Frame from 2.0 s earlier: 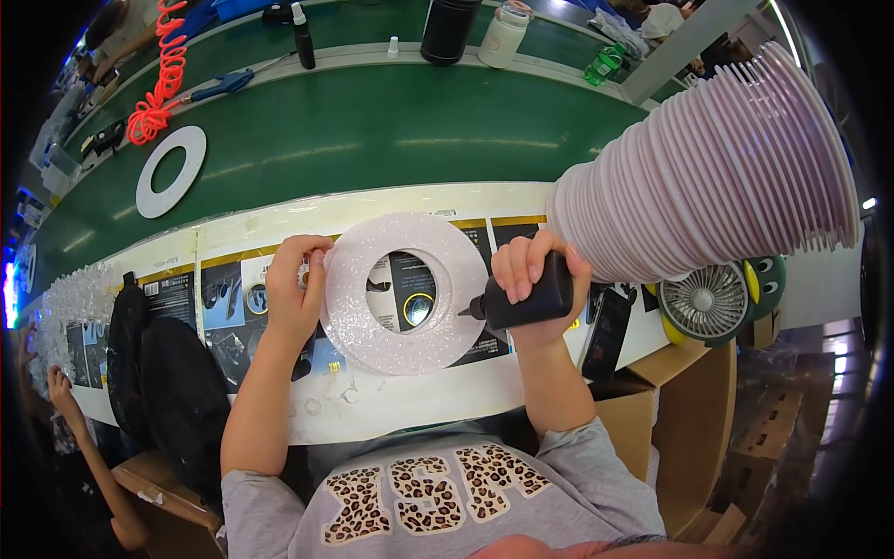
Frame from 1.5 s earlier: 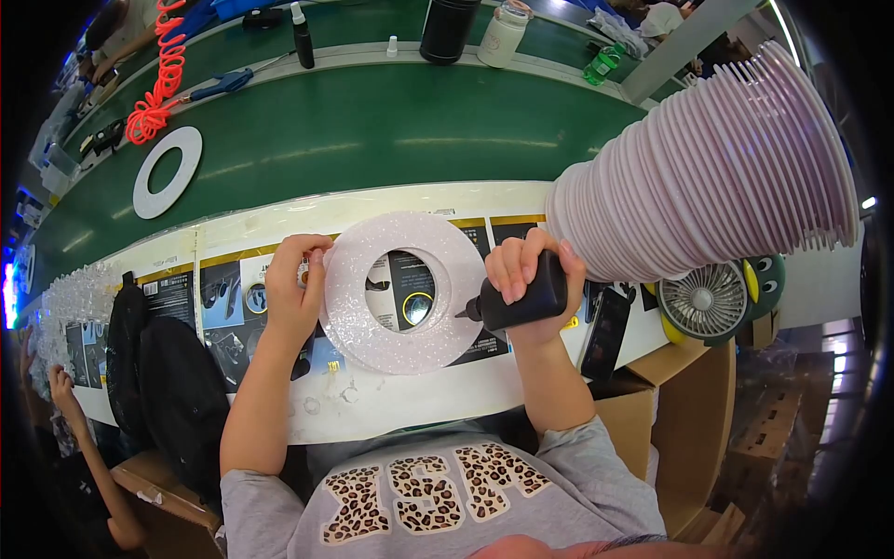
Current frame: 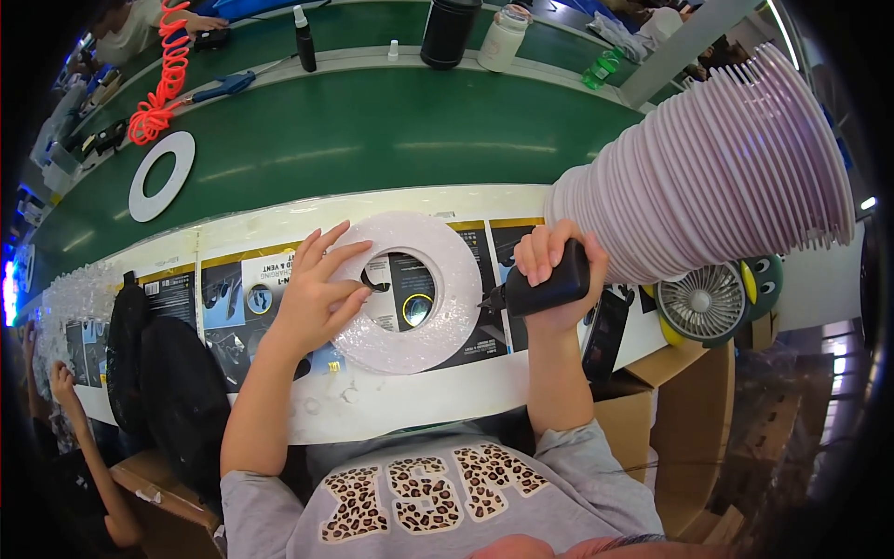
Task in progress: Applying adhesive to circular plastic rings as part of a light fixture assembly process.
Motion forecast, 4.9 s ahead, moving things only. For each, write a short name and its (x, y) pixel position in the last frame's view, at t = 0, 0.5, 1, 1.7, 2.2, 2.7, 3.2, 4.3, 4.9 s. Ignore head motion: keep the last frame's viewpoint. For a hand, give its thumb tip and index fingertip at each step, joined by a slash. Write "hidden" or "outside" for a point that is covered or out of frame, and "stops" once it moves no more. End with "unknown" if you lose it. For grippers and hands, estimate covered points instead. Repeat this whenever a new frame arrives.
black glue bottle: (546, 282) (542, 282) (542, 280) (538, 284) (536, 284) (535, 283) (533, 292) (506, 301) (512, 304)
left hand: (358, 297)/(363, 296) (358, 296)/(362, 296) (359, 296)/(363, 295) (356, 286)/(352, 286) (357, 286)/(353, 285) (356, 286)/(352, 286) (368, 295)/(364, 294) (367, 295)/(365, 295) (377, 296)/(367, 296)
right hand: (593, 233)/(561, 262) (587, 233)/(554, 263) (584, 232)/(554, 261) (587, 237)/(553, 265) (585, 238)/(551, 266) (584, 237)/(548, 266) (590, 247)/(552, 275) (559, 253)/(523, 286) (568, 256)/(531, 289)

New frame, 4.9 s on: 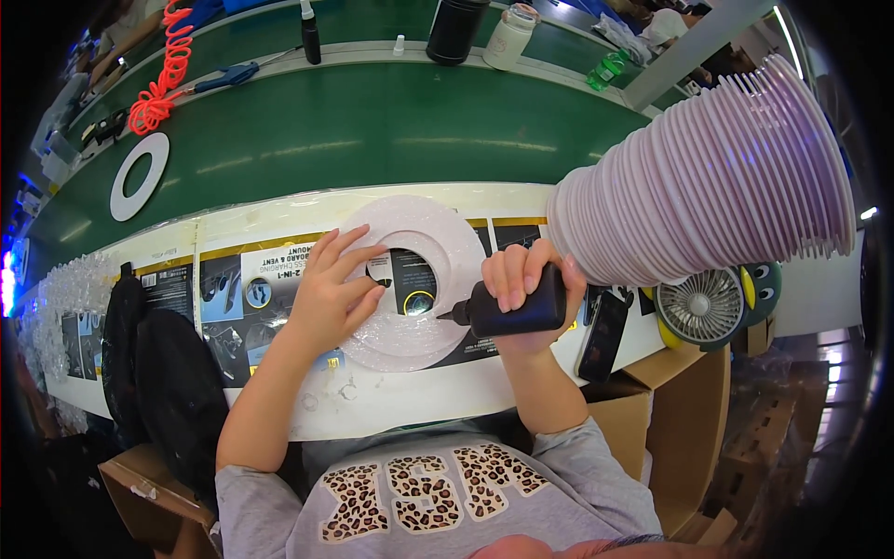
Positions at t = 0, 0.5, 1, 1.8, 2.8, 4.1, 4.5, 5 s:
black glue bottle: (515, 303) (504, 307) (504, 304) (523, 307) (506, 316) (520, 305) (522, 303) (540, 289)
left hand: (378, 292)/(368, 292) (379, 298)/(380, 294) (380, 297)/(380, 293) (367, 282)/(375, 263) unknown
right hand: (573, 256)/(535, 288) (560, 259)/(522, 294) (560, 259)/(522, 294) (571, 251)/(540, 290) (543, 258)/(515, 305) (562, 250)/(529, 290) (560, 244)/(532, 284) (583, 234)/(560, 266)

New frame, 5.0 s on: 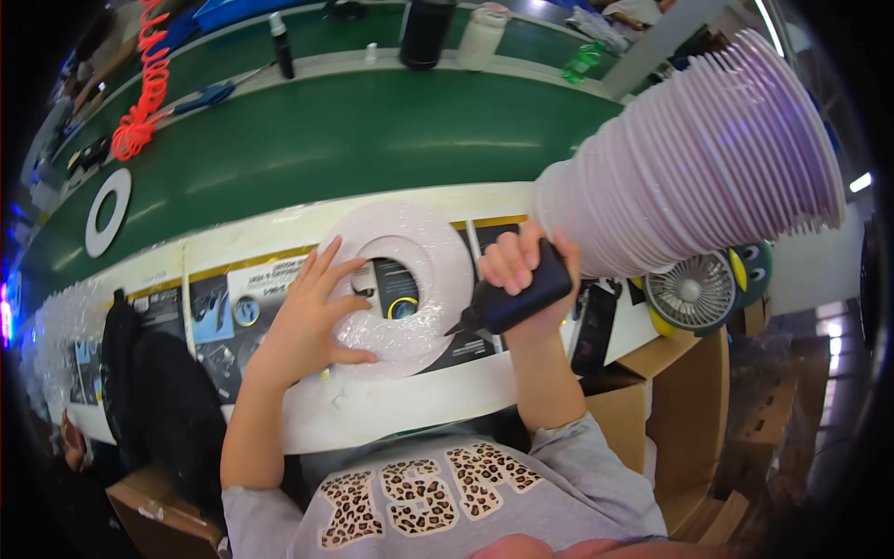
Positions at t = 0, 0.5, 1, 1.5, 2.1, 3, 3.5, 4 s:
black glue bottle: (520, 289) (513, 289) (503, 305) (493, 310) (491, 307) (483, 329) stops
left hand: (370, 360)/(364, 313) (359, 371)/(357, 329) (348, 307)/(344, 275) (353, 312)/(355, 287) (354, 311)/(354, 287) unknown
right hand: (559, 230)/(538, 264) (550, 232)/(524, 268) (550, 250)/(518, 288) (548, 258)/(512, 296) (542, 257)/(509, 293) (528, 272)/(495, 320) stops

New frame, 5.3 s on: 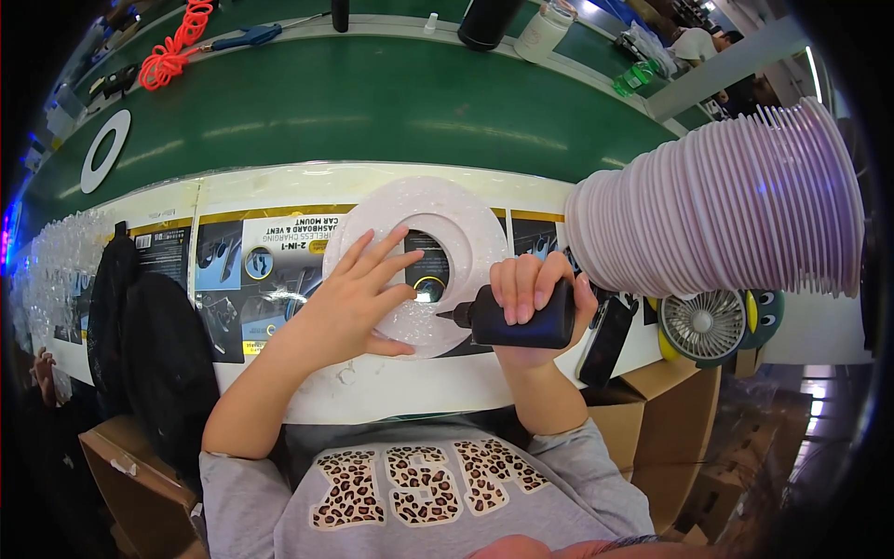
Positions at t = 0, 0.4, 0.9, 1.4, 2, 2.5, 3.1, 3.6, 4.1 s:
black glue bottle: (521, 313) (519, 312) (517, 311) (529, 315) (525, 314) (521, 313) (547, 272) stops
white glittery plastic ring: (415, 261) (414, 260) (414, 261) (414, 259) (414, 250) (414, 254) (415, 259) (285, 94) (285, 94)

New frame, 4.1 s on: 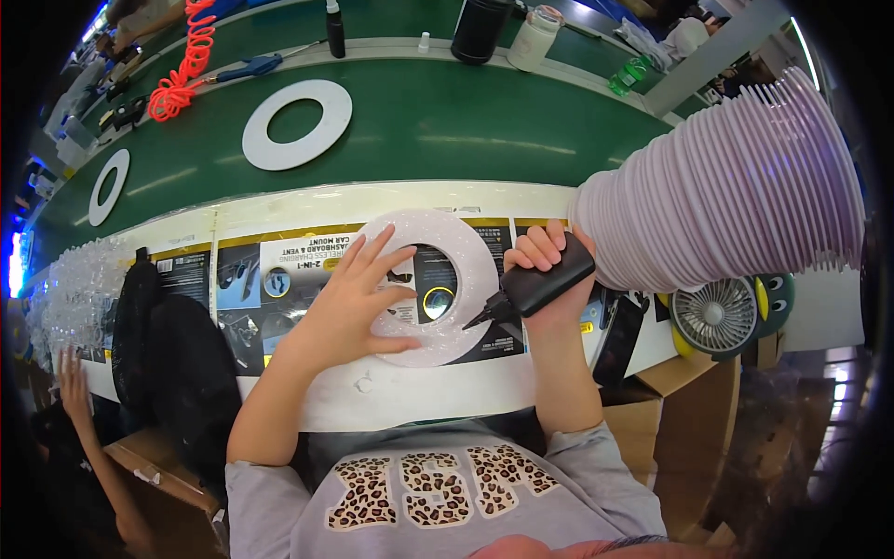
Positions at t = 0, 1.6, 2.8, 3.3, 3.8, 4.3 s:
black glue bottle: (545, 277) (524, 300) (537, 293) (536, 290) (559, 285) (551, 288)
left hand: (409, 339)/(407, 301) (408, 325)/(397, 303) (410, 323)/(397, 302) (409, 329)/(400, 301) (403, 358)/(410, 319) (398, 351)/(407, 315)
right hand: (574, 226)/(564, 250) (574, 249)/(540, 284) (590, 248)/(557, 277) (589, 246)/(558, 274) (610, 243)/(582, 267) (599, 242)/(568, 270)

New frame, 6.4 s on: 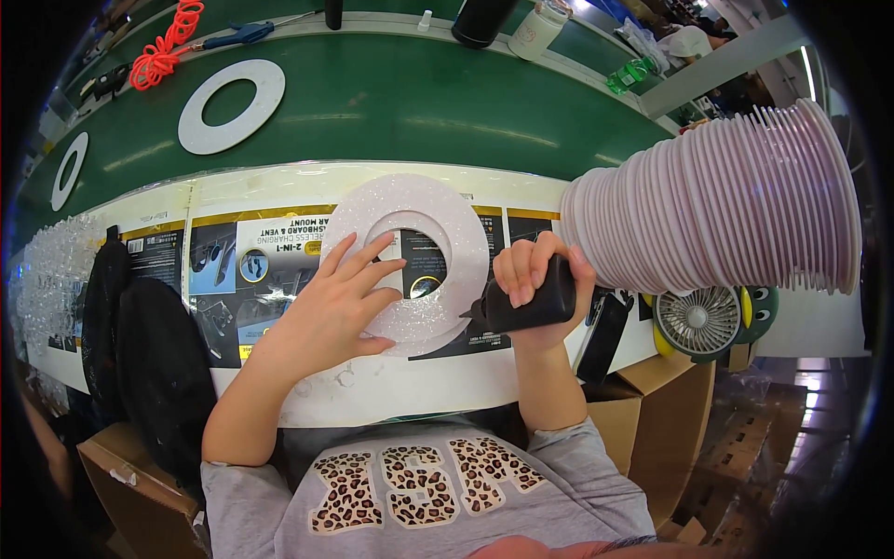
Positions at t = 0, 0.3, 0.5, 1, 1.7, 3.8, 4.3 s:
black glue bottle: (528, 298) (527, 293) (538, 280) (536, 225) (503, 250) (485, 258) hidden
left hand: (387, 343)/(393, 303) (386, 343)/(392, 303) (379, 343)/(391, 302) (390, 344)/(391, 301) (385, 329)/(385, 282) stops
right hand: (580, 248)/(543, 283) (578, 244)/(544, 277) (588, 229)/(558, 258) (594, 206)/(560, 199) (513, 256)/(515, 212) (504, 270)/(501, 221) unknown

